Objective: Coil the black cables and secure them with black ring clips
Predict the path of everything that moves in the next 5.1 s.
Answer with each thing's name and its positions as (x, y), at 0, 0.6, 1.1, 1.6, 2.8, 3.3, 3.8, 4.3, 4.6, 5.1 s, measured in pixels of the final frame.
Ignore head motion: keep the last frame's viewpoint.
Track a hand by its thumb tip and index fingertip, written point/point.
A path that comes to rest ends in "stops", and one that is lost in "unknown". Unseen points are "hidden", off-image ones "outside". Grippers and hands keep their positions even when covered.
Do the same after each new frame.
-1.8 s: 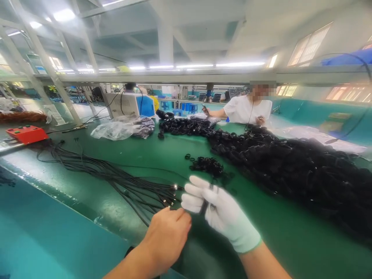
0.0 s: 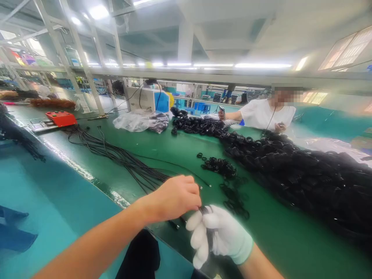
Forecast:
black cable: (209, 232) hidden hidden (211, 269) (217, 202) (198, 233) (190, 256) (204, 212) (188, 255) (208, 215)

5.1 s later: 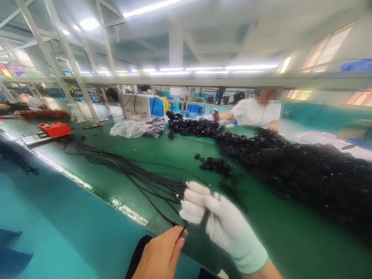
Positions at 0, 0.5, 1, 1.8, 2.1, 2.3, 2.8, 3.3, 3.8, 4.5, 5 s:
black cable: (207, 212) (190, 256) (209, 218) (201, 249) (201, 246) (198, 242) (193, 239) (199, 248) (197, 235) (203, 216) (201, 214)
left hand: (181, 235)/(185, 240) (182, 225)/(182, 226) (182, 238)/(187, 249) (194, 221)/(189, 226) (192, 219)/(194, 219) (189, 216)/(192, 220) (187, 228)/(189, 227) (194, 232)/(208, 231) (192, 218)/(206, 222) (195, 204)/(200, 198) (196, 205)/(195, 201)
right hand: (207, 196)/(204, 196) (189, 246)/(174, 244) (212, 203)/(200, 195) (193, 237)/(182, 241) (199, 239)/(192, 239) (195, 236)/(183, 237) (186, 255)/(175, 271) (193, 278)/outside (230, 216)/(209, 206) (201, 219)/(188, 211) (193, 220)/(191, 223)

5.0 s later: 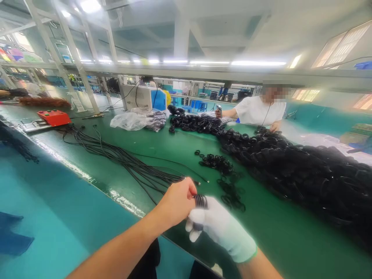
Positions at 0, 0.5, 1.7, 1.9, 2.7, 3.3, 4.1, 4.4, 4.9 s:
black cable: (199, 209) (205, 209) (258, 183) (254, 184) (226, 183) (227, 195) (208, 199) (213, 194) (220, 195)
black ring clip: hidden hidden hidden (223, 182) (214, 186) (212, 201) (211, 213) (208, 202) (213, 190)
left hand: (195, 200)/(194, 196) (192, 205)/(194, 203) (224, 192)/(225, 194) (218, 187)/(219, 190) (218, 186)/(212, 192) (197, 206)/(200, 210) (210, 218)/(209, 198) (198, 200)/(202, 207) (208, 187)/(211, 181)
right hand: (191, 215)/(188, 218) (200, 206)/(190, 204) (253, 175)/(247, 171) (248, 175)/(245, 172) (214, 182)/(218, 180) (219, 207)/(213, 194) (200, 208)/(208, 176) (207, 209)/(205, 191) (216, 210)/(206, 181)

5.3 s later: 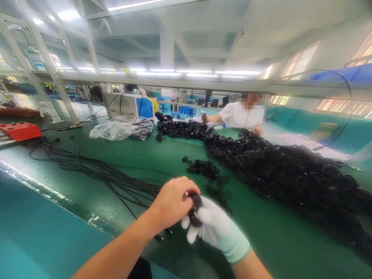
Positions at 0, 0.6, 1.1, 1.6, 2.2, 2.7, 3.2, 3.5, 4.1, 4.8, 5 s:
black cable: (195, 209) (190, 203) (187, 204) (185, 212) (211, 185) hidden hidden hidden hidden hidden hidden
left hand: (187, 198)/(200, 197) (185, 190)/(187, 194) (188, 206)/(185, 210) (177, 201)/(188, 201) (176, 179)/(177, 180) (178, 185)/(180, 189) (180, 191)/(181, 194) (180, 189)/(183, 194) (128, 183)/(131, 180) (108, 177)/(108, 172) (115, 169)/(116, 165)
right hand: (198, 211)/(184, 203) (188, 209)/(185, 188) (184, 218)/(181, 198) (184, 221)/(178, 200) (214, 179)/(208, 176) (224, 150)/(227, 144) (228, 139)/(230, 137) (229, 145)/(229, 143) (174, 187)/(175, 177) (162, 210)/(166, 203) (159, 208)/(163, 206)

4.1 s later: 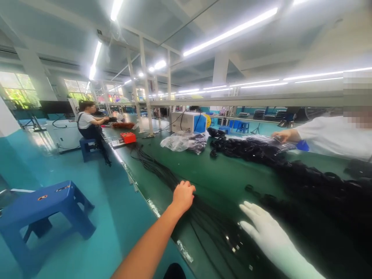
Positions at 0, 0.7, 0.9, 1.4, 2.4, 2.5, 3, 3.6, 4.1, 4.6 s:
black cable: hidden hidden (184, 178) (187, 188) outside outside (336, 269) outside outside outside
left hand: (192, 195)/(195, 192) (177, 184)/(177, 179) (183, 178)/(183, 174) (189, 187)/(190, 187) (272, 264)/(269, 275) (281, 263)/(277, 273) (248, 264)/(250, 268) (275, 245)/(268, 248) outside (243, 243)/(245, 253)
right hand: (245, 220)/(243, 206) (233, 245)/(234, 236) (230, 239)/(231, 238) (242, 224)/(244, 213) outside outside outside/(368, 255) outside/(262, 274) outside/(274, 260) outside/(301, 255)

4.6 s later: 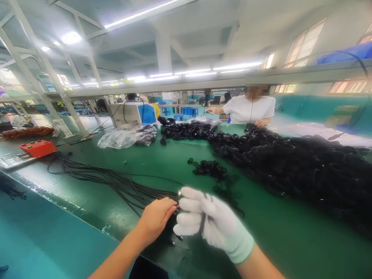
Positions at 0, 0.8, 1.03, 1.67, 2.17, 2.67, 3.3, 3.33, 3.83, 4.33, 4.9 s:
black cable: (203, 218) (198, 222) (205, 206) (186, 224) (188, 247) (199, 213) (188, 229) (187, 231) (191, 228) outside outside
left hand: (174, 210)/(178, 217) (178, 202)/(181, 210) (180, 214)/(182, 219) (172, 224)/(174, 227) (181, 219)/(182, 220) (172, 226)/(175, 232) (184, 228)/(179, 227) (184, 229)/(179, 225) (150, 221)/(151, 230) (71, 267)/(76, 270) (198, 253)/(200, 263)
right hand: (208, 202)/(194, 199) (199, 206)/(194, 207) (206, 187)/(206, 193) unknown

